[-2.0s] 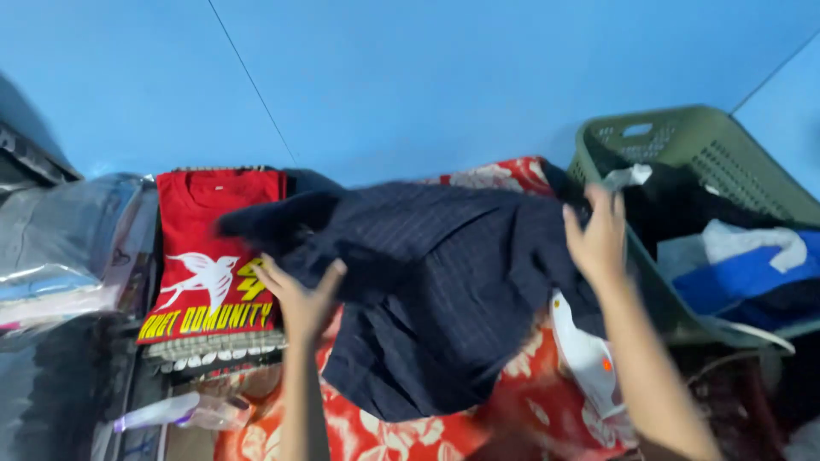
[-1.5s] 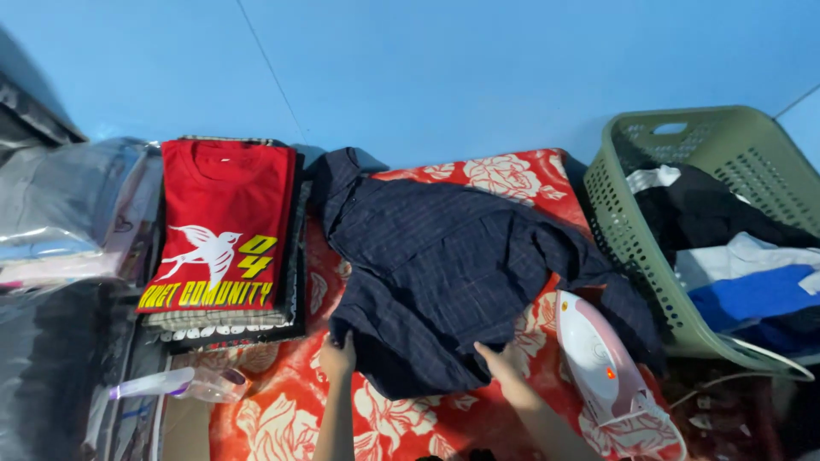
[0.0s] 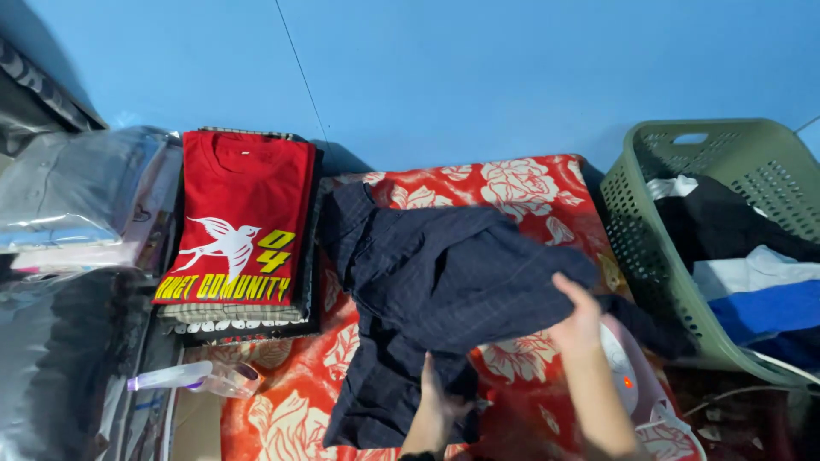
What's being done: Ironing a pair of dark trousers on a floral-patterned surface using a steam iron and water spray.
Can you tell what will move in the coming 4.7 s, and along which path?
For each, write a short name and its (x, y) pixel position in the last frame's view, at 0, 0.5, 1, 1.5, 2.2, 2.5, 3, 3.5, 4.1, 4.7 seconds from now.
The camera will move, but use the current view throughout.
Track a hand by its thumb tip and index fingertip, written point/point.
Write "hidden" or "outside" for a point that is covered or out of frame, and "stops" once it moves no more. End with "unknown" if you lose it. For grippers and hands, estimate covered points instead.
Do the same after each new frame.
dark navy checked shirt: (436, 288) (452, 287) (510, 342) (522, 380) (426, 276) (431, 281) (431, 281) (431, 281) (439, 280) (451, 283)
clear spray bottle with white and purple trigger: (202, 376) (202, 376) (202, 376) (202, 376) (202, 376) (188, 354) (456, 368) (549, 348) (653, 449) (584, 293)
left hand: (437, 350)/(456, 372) (391, 325)/(399, 325) (356, 396)/(322, 389) (328, 220)/(250, 202) (340, 354)/(297, 360) (226, 349)/(179, 369) (458, 398)/(441, 370) (343, 388)/(338, 378) (246, 387)/(242, 393) (359, 412)/(357, 383)
right hand: (549, 285)/(544, 270) (638, 268)/(618, 257) (712, 292)/(705, 328) (813, 172)/(789, 192) (514, 365)/(541, 331) (525, 376)/(537, 341) (426, 396)/(443, 323) (557, 310)/(547, 301) (625, 429)/(637, 396) (575, 268)/(576, 249)

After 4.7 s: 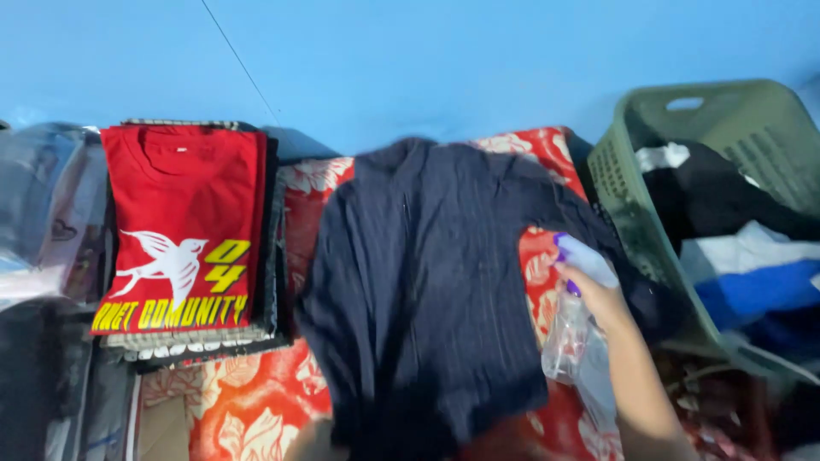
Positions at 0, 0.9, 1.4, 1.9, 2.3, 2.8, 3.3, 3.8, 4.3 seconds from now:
dark navy checked shirt: (429, 282) (433, 248) (468, 88) (422, 257) (436, 265) stops
clear spray bottle with white and purple trigger: (574, 305) (600, 151) (713, 185) (578, 323) (529, 424) (652, 364) (476, 403) (326, 386) (148, 382)
left hand: (342, 425)/(337, 394) (320, 132)/(306, 134) (310, 263)/(278, 220) (419, 412)/(407, 389) (419, 420)/(387, 386) (436, 410)/(429, 389) (468, 425)/(425, 379) (359, 399)/(348, 397) (210, 363)/(163, 371)
right hand: (562, 266)/(562, 243) (580, 111)/(579, 122) (739, 144)/(702, 150) (579, 267)/(573, 246) (496, 398)/(492, 391) (673, 322)/(679, 294) (447, 359)/(440, 349) (391, 429)/(404, 363) (503, 382)/(521, 364)

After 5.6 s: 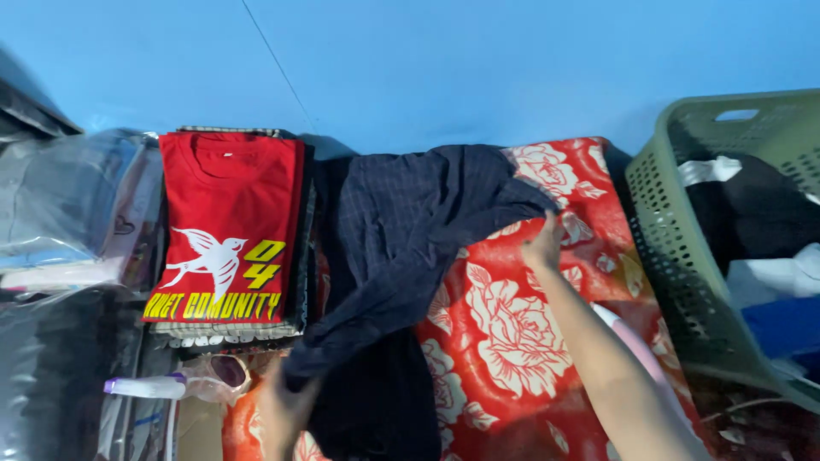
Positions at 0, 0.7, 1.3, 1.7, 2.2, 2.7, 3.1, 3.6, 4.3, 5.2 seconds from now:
dark navy checked shirt: (391, 262) (321, 220) (372, 281) (374, 292) (384, 291) (390, 293) (385, 294) (385, 296) (390, 299) (396, 292)
pink and white iron: (634, 352) (634, 352) (634, 352) (634, 352) (634, 352) (614, 392) (616, 402) stops
left hand: (327, 377)/(302, 363) (116, 308)/(123, 276) (343, 394)/(344, 374) (345, 412)/(345, 394) (497, 363)/(498, 351) (492, 328)/(492, 325) (505, 342)/(504, 329) (510, 348)/(513, 346) (507, 283)/(497, 278) (508, 270)/(500, 272)
right hand: (524, 240)/(548, 214) (589, 153)/(600, 134) (615, 237)/(622, 233) (637, 255)/(651, 237) (639, 261)/(654, 268) (577, 380)/(591, 369) (554, 314)/(551, 306) (570, 324)/(573, 326) (572, 331)/(576, 331) (602, 328)/(590, 324)

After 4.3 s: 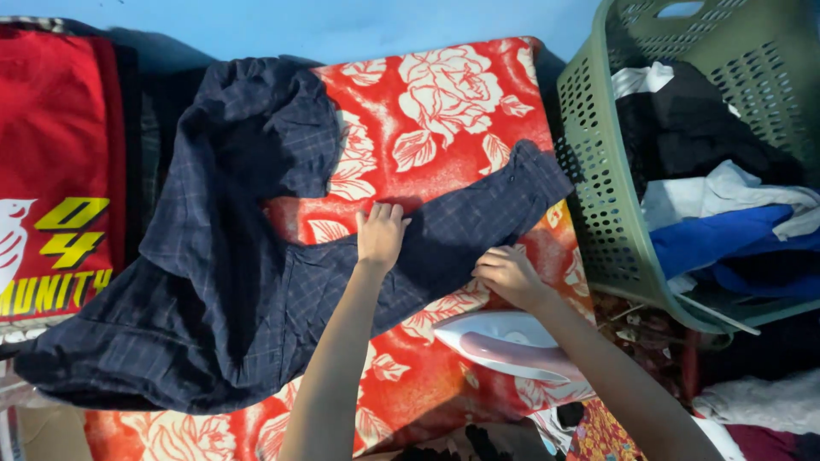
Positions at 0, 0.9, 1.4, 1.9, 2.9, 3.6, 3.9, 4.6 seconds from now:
pink and white iron: (510, 346) (510, 346) (510, 346) (510, 346) (510, 346) (509, 319) (439, 228) (398, 258)
left hand: (409, 222)/(398, 218) (408, 210)/(399, 213) (403, 203)/(390, 204) (453, 272)/(438, 265) (449, 286)/(443, 276) (367, 349)/(360, 332) (340, 333)/(349, 330) (295, 338)/(292, 345)
right hand: (474, 275)/(478, 276) (501, 282)/(490, 275) (537, 162)/(560, 157) (554, 170)/(583, 172) (529, 199)/(538, 201) (512, 295)/(535, 317) (409, 232)/(447, 221) (373, 272)/(402, 256)

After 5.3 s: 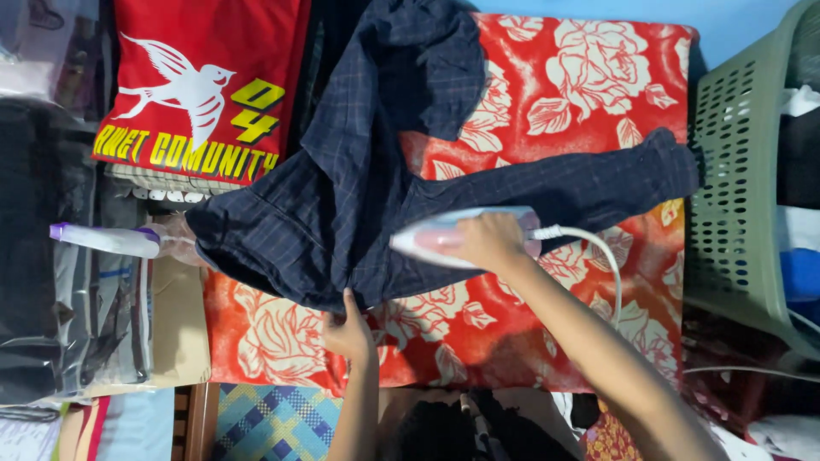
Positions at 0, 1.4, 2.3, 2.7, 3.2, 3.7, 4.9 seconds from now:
pink and white iron: (468, 238) (474, 204) (494, 237) (526, 233) (470, 258) (456, 277) (402, 266)
left hand: (347, 291)/(349, 308) (390, 220)/(382, 188) (360, 252)/(361, 228) (349, 273)/(336, 284) (349, 271)/(334, 282) (346, 269)/(334, 281) (334, 272)/(327, 281)
right hand: (445, 261)/(467, 245) (442, 203)/(478, 198) (474, 266)/(501, 249) (506, 264)/(528, 245) (445, 294)/(468, 269) (437, 301)/(457, 289) (400, 241)/(397, 271)

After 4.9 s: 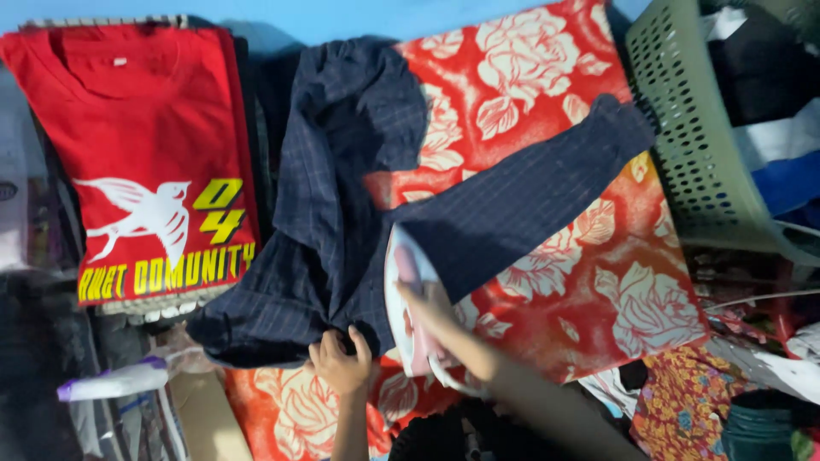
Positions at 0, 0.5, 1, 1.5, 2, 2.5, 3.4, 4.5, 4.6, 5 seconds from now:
pink and white iron: (413, 298) (539, 231) (477, 270) (471, 227) (467, 214) (477, 227) (589, 245) (512, 247) (496, 268) (486, 242)
left hand: (349, 325)/(346, 336) (351, 327)/(347, 335) (347, 323)/(343, 331) (400, 211)/(400, 187) (377, 204)/(365, 197) (364, 219)/(369, 204) (342, 345)/(342, 326) (423, 297)/(413, 263) (422, 295)/(411, 262) (418, 300)/(400, 268)
right hand: (402, 274)/(409, 303) (536, 205)/(542, 230) (469, 269)/(470, 264) (457, 213)/(470, 239) (449, 198)/(459, 219) (468, 209)/(473, 228) (618, 246)/(604, 240) (539, 221)/(527, 230) (505, 248)/(498, 257) (491, 215)/(487, 231)

